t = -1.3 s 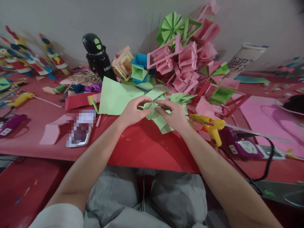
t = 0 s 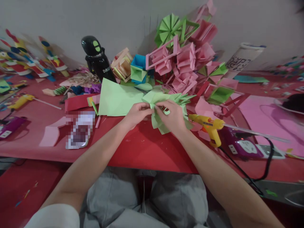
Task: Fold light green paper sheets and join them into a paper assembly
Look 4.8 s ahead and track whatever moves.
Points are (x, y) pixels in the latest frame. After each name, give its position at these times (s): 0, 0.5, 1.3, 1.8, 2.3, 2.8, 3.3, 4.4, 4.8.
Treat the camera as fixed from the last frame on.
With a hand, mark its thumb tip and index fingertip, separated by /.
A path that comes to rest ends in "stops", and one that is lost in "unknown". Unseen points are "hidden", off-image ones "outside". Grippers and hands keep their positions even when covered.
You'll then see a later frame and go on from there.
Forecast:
small creased light green paper square: (153, 101) (154, 100) (152, 102) (153, 104) (150, 105) (148, 102) (147, 101) (154, 108) (152, 109)
left hand: (156, 112)/(153, 111) (152, 106)/(151, 109) (148, 101)/(145, 107) (147, 100)/(142, 106) (149, 103)/(145, 103) (152, 105)/(145, 96) (142, 97)/(140, 93) (149, 120)/(159, 107) (148, 109)/(155, 104)
right hand: (156, 107)/(154, 108) (154, 108)/(149, 108) (155, 106)/(153, 98) (154, 106)/(159, 112) (153, 109)/(159, 115) (153, 108)/(159, 115) (153, 108)/(157, 115) (158, 102)/(160, 108) (157, 103)/(161, 107)

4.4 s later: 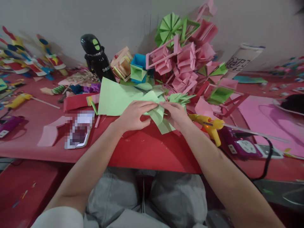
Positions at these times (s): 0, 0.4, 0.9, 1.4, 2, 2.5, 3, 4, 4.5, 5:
small creased light green paper square: (154, 108) (151, 108) (150, 112) (149, 116) (150, 118) (150, 120) (150, 123) (149, 124) (149, 121) (152, 120)
left hand: (149, 119)/(159, 107) (148, 108)/(155, 104) (147, 98)/(152, 106) (153, 105)/(140, 113) (156, 113)/(150, 115) (155, 120)/(154, 115) (156, 119)/(155, 115) (153, 120)/(154, 114) (152, 113)/(152, 112) (153, 115)/(154, 112)
right hand: (158, 102)/(160, 108) (157, 102)/(161, 106) (155, 105)/(156, 107) (151, 110)/(152, 111) (154, 110)/(155, 111) (153, 115)/(157, 115) (153, 117)/(157, 118) (154, 119)/(157, 117) (153, 116)/(156, 115) (152, 114)/(155, 114)

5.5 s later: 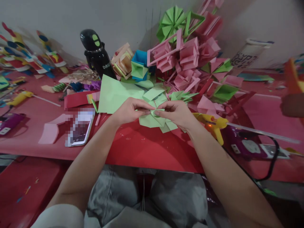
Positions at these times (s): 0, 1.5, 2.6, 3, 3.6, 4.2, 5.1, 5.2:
small creased light green paper square: (152, 118) (153, 115) (153, 110) (154, 113) (152, 112) (150, 109) (149, 113) (149, 114)
left hand: (152, 113)/(156, 111) (154, 107)/(153, 103) (154, 106)/(151, 102) (153, 109)/(150, 106) (157, 110)/(152, 109) (152, 107)/(145, 109) (156, 105)/(152, 108) (156, 104)/(151, 108)
right hand: (153, 114)/(156, 113) (153, 109)/(156, 109) (156, 104)/(160, 98) (156, 104)/(159, 107) (154, 107)/(160, 110) (156, 107)/(158, 109) stops

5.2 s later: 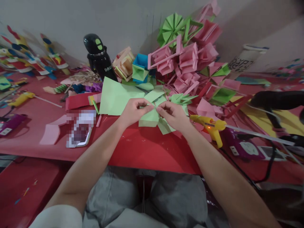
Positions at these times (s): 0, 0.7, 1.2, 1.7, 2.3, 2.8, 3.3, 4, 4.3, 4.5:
small creased light green paper square: (149, 116) (153, 110) (157, 108) (153, 105) (154, 105) (155, 106) (153, 102) (152, 101) (155, 100) (155, 102)
left hand: (156, 106)/(151, 110) (153, 103)/(148, 106) (153, 113)/(152, 100) (155, 111)/(152, 105) (152, 110)/(152, 107) (145, 109)/(151, 104) (138, 106)/(148, 102) (148, 106)/(146, 88) (153, 106)/(153, 102) (151, 109)/(155, 102)
right hand: (156, 108)/(159, 112) (160, 102)/(162, 108) (161, 103)/(163, 99) (159, 105)/(164, 102) (160, 103)/(164, 106) (162, 109)/(163, 110) (163, 100)/(162, 106) (157, 107)/(157, 107) (156, 109)/(149, 103) (155, 111)/(148, 103)

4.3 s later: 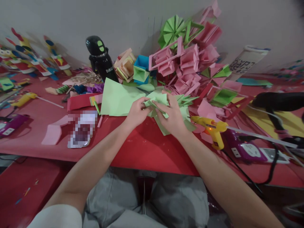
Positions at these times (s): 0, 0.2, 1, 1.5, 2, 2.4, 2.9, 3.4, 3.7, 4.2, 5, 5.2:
small creased light green paper square: (156, 101) (156, 103) (156, 106) (157, 107) (158, 108) (159, 108) (155, 104) (164, 107) (165, 108) (163, 104) (155, 103) (154, 103)
left hand: (154, 107)/(154, 103) (152, 110)/(156, 103) (152, 108)/(153, 106) (153, 114)/(153, 108) (153, 115)/(153, 111) (154, 117)/(153, 112) (145, 108)/(147, 106) (151, 113)/(156, 110) (153, 113)/(158, 110) (149, 108)/(153, 106) (148, 108)/(151, 104) (146, 108)/(150, 104)
right hand: (157, 110)/(150, 104) (156, 112)/(149, 104) (157, 109)/(154, 110) (156, 111)/(156, 113) (155, 112)/(157, 113) (155, 112)/(158, 110) (160, 108)/(161, 97) (164, 113)/(161, 110) (164, 112)/(163, 111) (163, 107)/(162, 105) (160, 105)/(161, 102) (159, 106)/(159, 104)

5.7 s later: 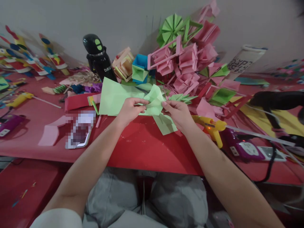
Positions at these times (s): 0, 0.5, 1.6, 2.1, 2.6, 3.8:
left hand: (146, 108)/(149, 104) (150, 110)/(152, 106) (149, 105)/(148, 104) (154, 107)/(152, 107) (151, 106)/(147, 104) (151, 104)/(145, 101)
right hand: (161, 102)/(161, 107) (160, 102)/(162, 110) (161, 100)/(166, 111) (164, 98)/(169, 112) (165, 98)/(169, 112) (163, 99)/(165, 110)

